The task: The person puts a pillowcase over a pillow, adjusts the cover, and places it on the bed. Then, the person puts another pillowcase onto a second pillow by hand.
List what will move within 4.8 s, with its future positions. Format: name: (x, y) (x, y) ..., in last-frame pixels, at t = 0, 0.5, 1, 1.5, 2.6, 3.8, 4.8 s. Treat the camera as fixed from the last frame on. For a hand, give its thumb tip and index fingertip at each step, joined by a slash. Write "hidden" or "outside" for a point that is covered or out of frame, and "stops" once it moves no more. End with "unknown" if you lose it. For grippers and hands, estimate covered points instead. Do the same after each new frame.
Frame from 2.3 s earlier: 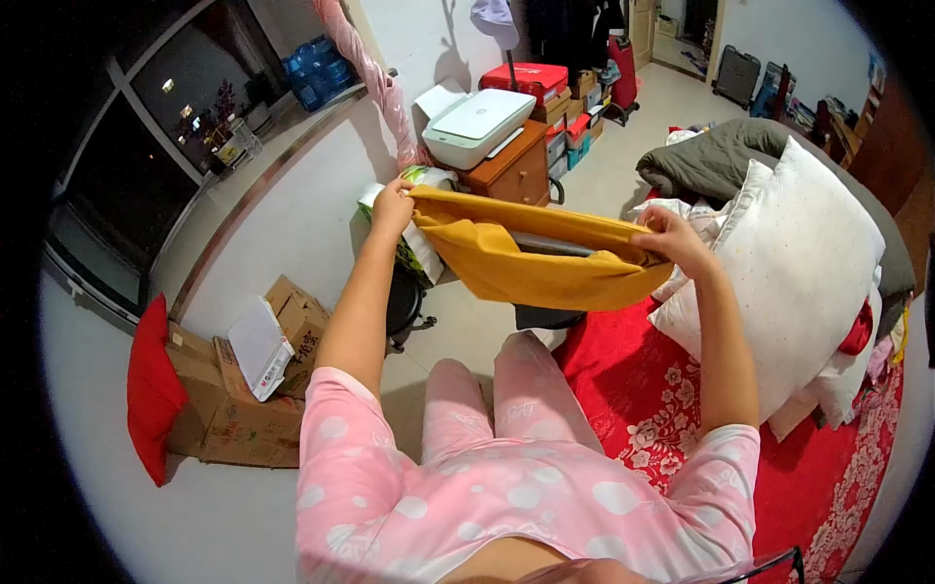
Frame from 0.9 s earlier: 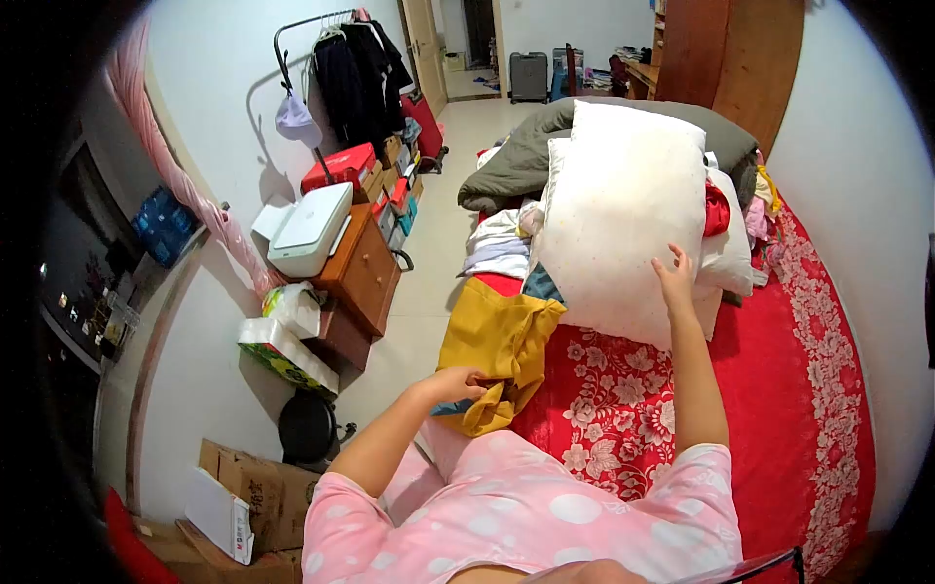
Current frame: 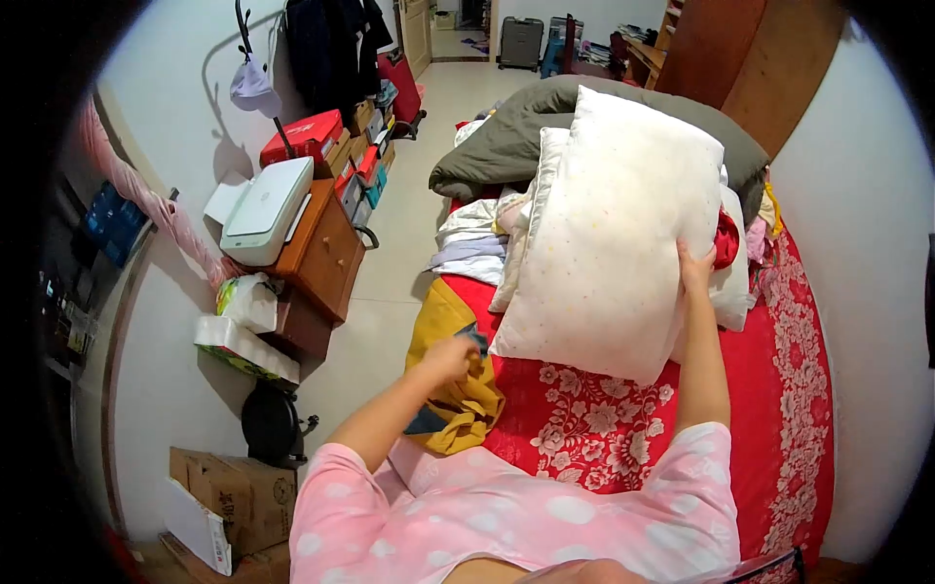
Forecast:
yellow and blue pillowcase: (450, 383) (446, 354) (446, 354) (446, 354) (446, 354) (449, 372) (459, 358)
white pillow with small dots: (617, 237) (642, 258) (622, 342) (614, 352) (544, 375) (560, 506) (560, 506)
left hand: (472, 366)/(477, 349) (598, 374)/(603, 339) (538, 421)/(570, 397) (538, 373)/(505, 323) (502, 428)/(516, 427) (449, 455)/(451, 444) (379, 423)/(386, 408)
right hand: (677, 241)/(714, 244) (701, 259)/(712, 258) (707, 359)/(702, 356) (662, 323)/(696, 303) (600, 352)/(623, 342) (519, 411)/(516, 392) (518, 316)/(515, 298)

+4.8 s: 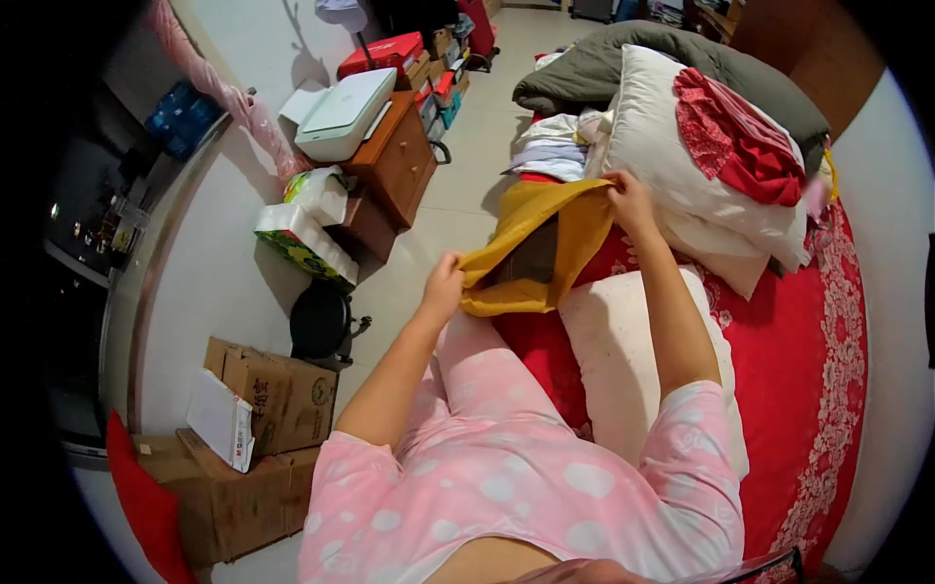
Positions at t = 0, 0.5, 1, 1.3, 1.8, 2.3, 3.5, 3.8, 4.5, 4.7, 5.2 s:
yellow and blue pillowcase: (535, 245) (553, 263) (554, 264) (534, 265) (533, 256) (513, 250) (519, 232) (541, 241) (552, 264) stops
white pillow with small dots: (636, 365) (659, 368) (663, 374) (667, 371) (630, 369) (613, 357) (602, 342) (616, 363) (606, 360) (606, 360) (613, 364)
left hand: (460, 272)/(470, 259) (504, 271)/(512, 275) (480, 251)/(495, 250) (430, 239)/(444, 230) (522, 247)/(535, 244) (487, 290)/(493, 283) (579, 202)/(575, 201) (654, 268)/(649, 265) (555, 366)/(553, 361) (540, 365)/(530, 358) (542, 338)/(533, 337)
right hand: (606, 189)/(604, 173) (595, 332)/(605, 295) (644, 330)/(651, 311) (683, 313)/(688, 294) (589, 319)/(582, 306) (534, 306)/(535, 296) (600, 305)/(616, 273) (601, 296)/(602, 272) (617, 265)/(612, 245) (624, 280)/(623, 263) (646, 314)/(647, 308)

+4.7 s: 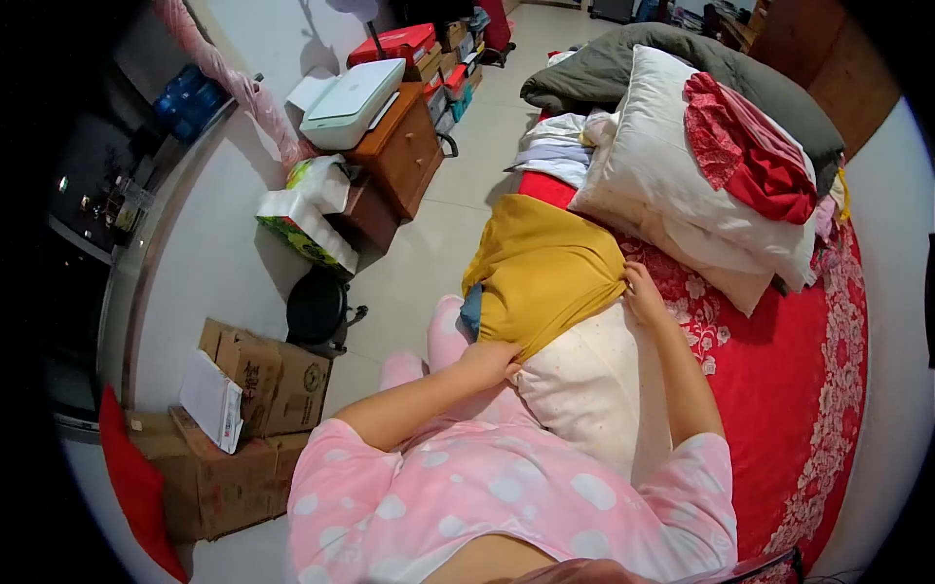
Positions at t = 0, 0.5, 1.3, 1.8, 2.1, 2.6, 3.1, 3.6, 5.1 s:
yellow and blue pillowcase: (544, 272) (542, 267) (535, 91) (530, 208) (514, 195) (520, 204) (540, 186) (542, 196) (527, 219)
white pillow with small dots: (587, 372) (599, 376) (486, 319) (514, 333) (491, 325) (490, 337) (509, 323) (510, 329) (507, 333)
left hand: (522, 372)/(514, 363) (528, 343)/(520, 341) (438, 96)/(432, 104) (470, 246)/(457, 243) (471, 265)/(461, 264) (495, 256)/(494, 245) (514, 260)/(518, 258) (509, 222)/(505, 207) (507, 271)/(510, 233)
right hand: (619, 289)/(619, 271) (638, 326)/(640, 320) (605, 226)/(572, 231) (594, 309)/(612, 291) (510, 247)/(528, 221) (529, 262)/(523, 241) (584, 227)/(603, 201) (531, 261)/(555, 222) (527, 278)/(519, 279)

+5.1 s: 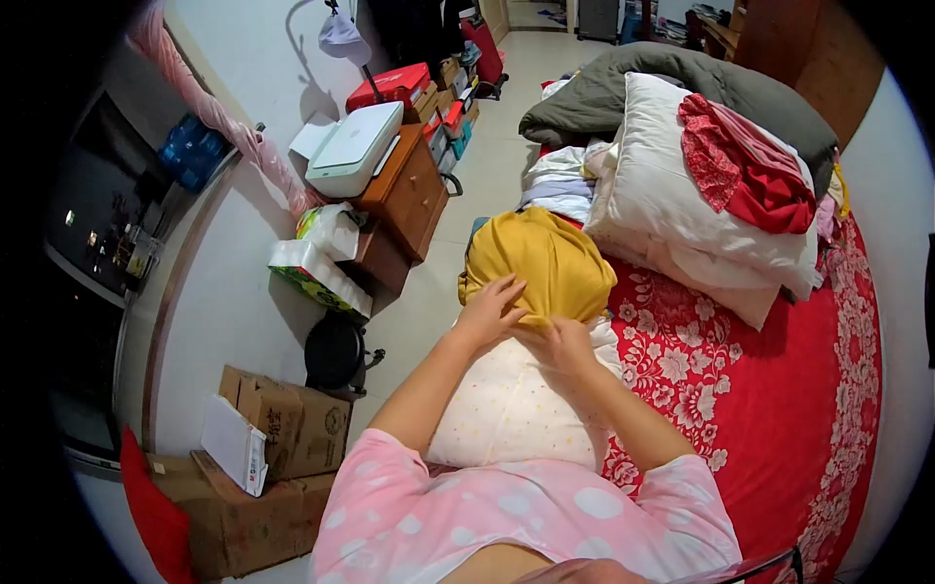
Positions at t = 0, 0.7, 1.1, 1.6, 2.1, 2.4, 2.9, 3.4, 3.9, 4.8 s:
yellow and blue pillowcase: (538, 266) (544, 270) (548, 275) (552, 277) (552, 251) (547, 236) (545, 186) (521, 201) (478, 226) (465, 229)
white pillow with small dots: (526, 380) (526, 383) (528, 390) (527, 390) (530, 373) (535, 359) (582, 358) (547, 376) (530, 360) (543, 367)
left hand: (521, 317)/(521, 279) (523, 324)/(531, 308) (516, 313)/(522, 303) (511, 319)/(511, 311) (495, 341)/(481, 306) (498, 344)/(475, 307) (553, 361)/(534, 334) (485, 227)/(474, 202) (429, 246)/(422, 237) (474, 258)/(472, 251)
right hand: (541, 324)/(534, 325) (599, 301)/(600, 291) (594, 336)/(597, 340) (595, 337)/(598, 331) (609, 356)/(607, 352) (590, 323)/(596, 299) (572, 276)/(577, 234) (517, 360)/(501, 304) (488, 331)/(478, 304) (504, 252)/(501, 231)

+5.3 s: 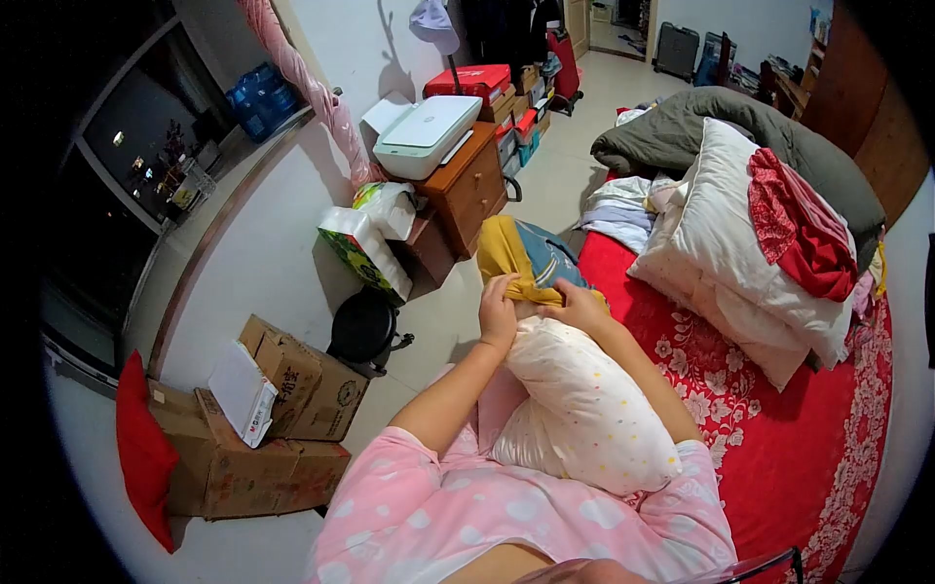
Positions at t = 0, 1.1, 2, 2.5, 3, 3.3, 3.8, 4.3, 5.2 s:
yellow and blue pillowcase: (529, 260) (512, 279) (500, 293) (610, 263) (611, 291) (607, 298) (612, 309) (604, 305) (598, 299)
white pillow with small dots: (581, 397) (520, 373) (495, 402) (559, 414) (581, 420) (574, 419) stops
left hand: (509, 292)/(513, 275) (462, 321)/(471, 318) (457, 362)/(443, 370) (530, 286)/(532, 281) (588, 323)/(583, 322) (585, 359)/(578, 336) (568, 344)/(571, 335) (548, 340)/(565, 322) (546, 344)/(557, 331)
right hand: (544, 310)/(549, 289) (553, 327)/(548, 305) (533, 379)/(523, 354) (625, 446)/(619, 424) (654, 359)/(665, 326) (642, 343)/(646, 326) (623, 384)/(634, 368) (629, 356)/(638, 350) (631, 356)/(628, 351)

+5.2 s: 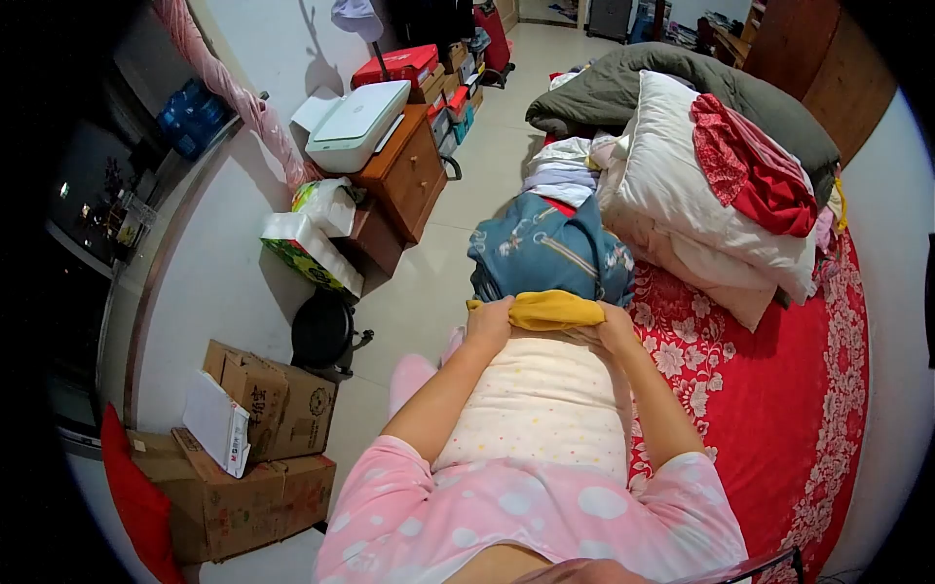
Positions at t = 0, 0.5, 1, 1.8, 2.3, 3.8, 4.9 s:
yellow and blue pillowcase: (549, 263) (551, 266) (557, 264) (502, 248) (496, 270) (496, 245) (512, 253)
white pillow with small dots: (541, 391) (541, 395) (544, 391) (530, 395) (525, 396) (507, 396) (514, 397)
left hand: (502, 316)/(512, 302) (507, 318)/(513, 298) (502, 323)/(512, 300) (524, 256)/(510, 238) (486, 275)/(475, 260) (487, 292)/(503, 263) (493, 271)/(501, 250)
right hand: (593, 316)/(589, 310) (575, 344)/(577, 335) (629, 296)/(634, 295) (511, 333)/(511, 292) (562, 304)/(551, 277) (518, 300)/(514, 285) (520, 302)/(508, 307)

